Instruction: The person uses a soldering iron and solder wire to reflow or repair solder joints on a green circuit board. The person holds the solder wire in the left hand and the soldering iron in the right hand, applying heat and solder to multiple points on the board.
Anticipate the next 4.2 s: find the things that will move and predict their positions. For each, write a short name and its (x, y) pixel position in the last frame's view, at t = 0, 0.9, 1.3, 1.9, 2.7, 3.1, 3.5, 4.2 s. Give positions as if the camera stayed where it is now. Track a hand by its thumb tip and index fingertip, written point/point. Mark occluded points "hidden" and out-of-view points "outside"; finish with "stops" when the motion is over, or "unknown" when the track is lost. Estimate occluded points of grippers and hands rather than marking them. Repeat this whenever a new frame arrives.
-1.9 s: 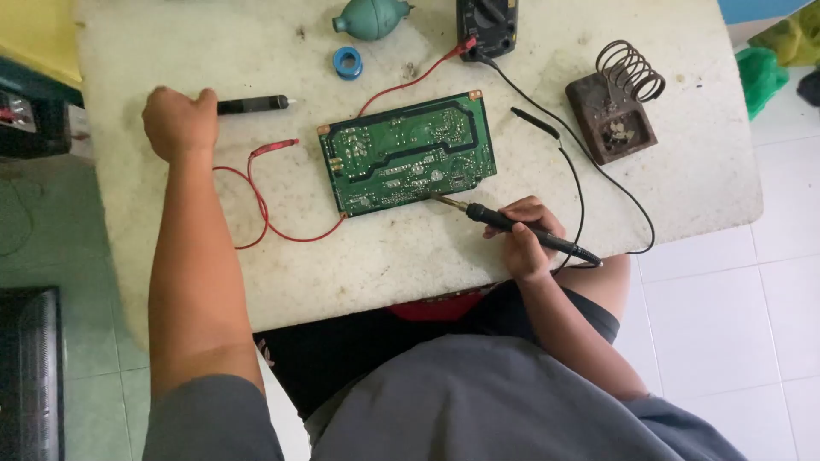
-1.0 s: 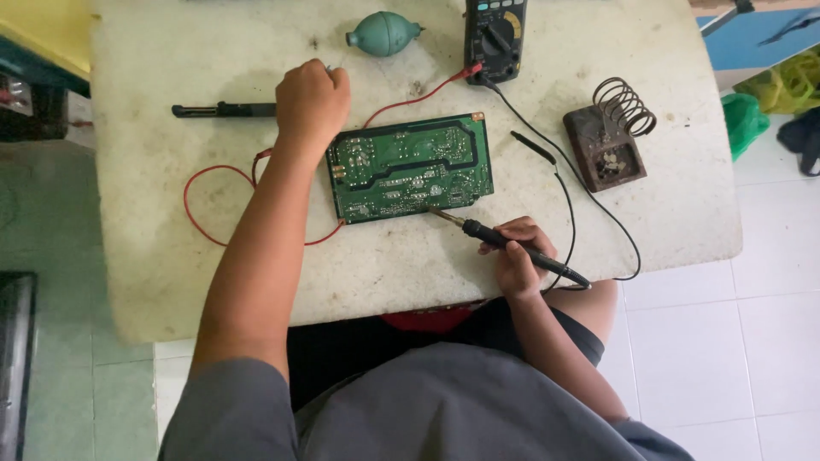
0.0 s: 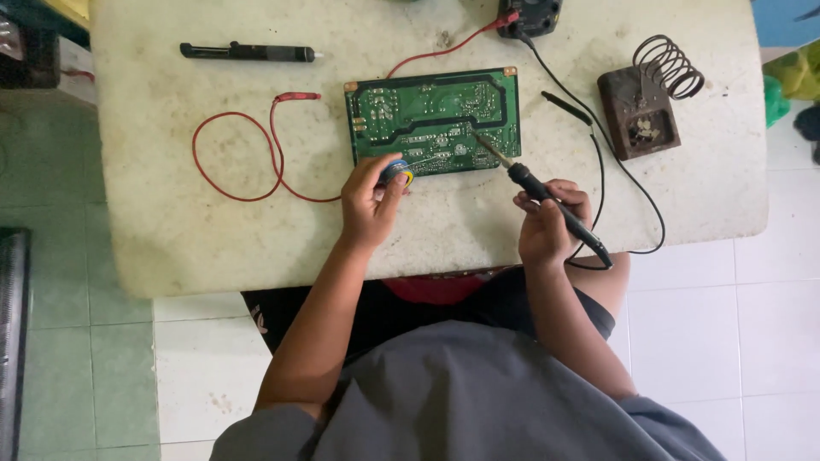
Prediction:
black soldering iron: (543, 196) (526, 212) (524, 213) (515, 216) stops
blue solder wire spool: (396, 174) (407, 166) (418, 176) stops
left hand: (401, 175)/(399, 155) (410, 181)/(398, 151) (420, 188)/(421, 167) stops
right hand: (547, 201)/(554, 197) (526, 211)/(530, 210) (522, 211)/(528, 210) (503, 213)/(510, 209) stops

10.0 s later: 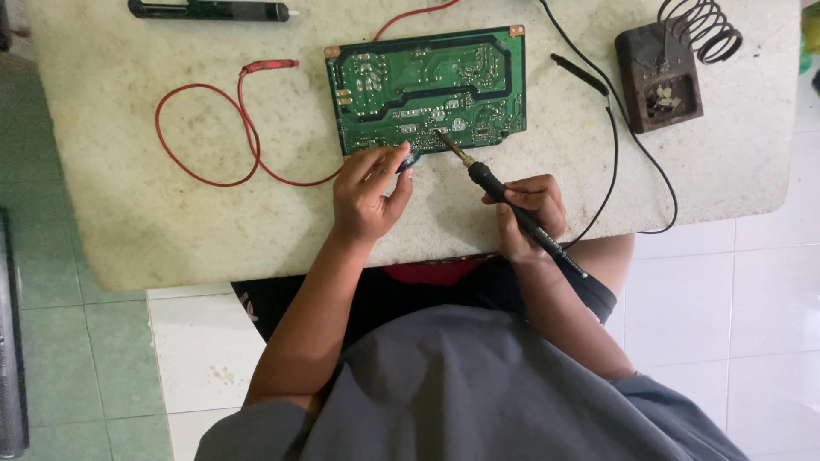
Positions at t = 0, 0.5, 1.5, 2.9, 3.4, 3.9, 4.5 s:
black soldering iron: (507, 200) (508, 200) (546, 185) (508, 196) (495, 199) stops
blue solder wire spool: (406, 159) (406, 159) (327, 157) (384, 166) (379, 165) stops
left hand: (409, 166)/(410, 146) (410, 166)/(411, 146) (341, 172)/(317, 158) (386, 176)/(380, 162) (386, 174)/(376, 161) stops
right hand: (495, 201)/(503, 195) (495, 201)/(501, 198) (553, 185)/(550, 179) (501, 193)/(504, 193) (485, 195)/(489, 193) stops

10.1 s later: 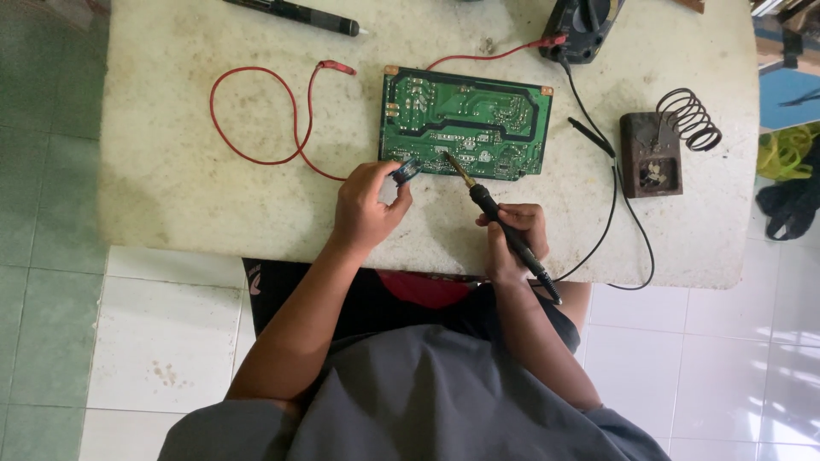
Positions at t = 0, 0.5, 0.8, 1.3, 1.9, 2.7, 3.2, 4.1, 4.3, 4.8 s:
black soldering iron: (501, 225) (500, 225) (500, 224) (503, 228) (556, 218) (545, 217) (491, 217) (484, 225) (479, 223) (478, 222)
blue solder wire spool: (405, 172) (404, 171) (405, 171) (406, 172) (375, 165) (373, 171) (363, 177) stops
left hand: (405, 180)/(401, 165) (404, 180)/(401, 164) (404, 180)/(402, 165) (407, 181)/(402, 168) (381, 173)/(375, 147) (385, 171)/(380, 152) (373, 174)/(370, 157) (376, 177)/(371, 159) (371, 175)/(368, 155) (379, 174)/(375, 154)
right hand: (492, 219)/(498, 217) (493, 219)/(499, 217) (493, 219)/(499, 217) (495, 221)/(500, 220) (551, 214)/(561, 216) (542, 216)/(551, 214) (482, 211)/(484, 210) (477, 223)/(479, 221) (474, 221)/(476, 220) (471, 219)/(474, 216)

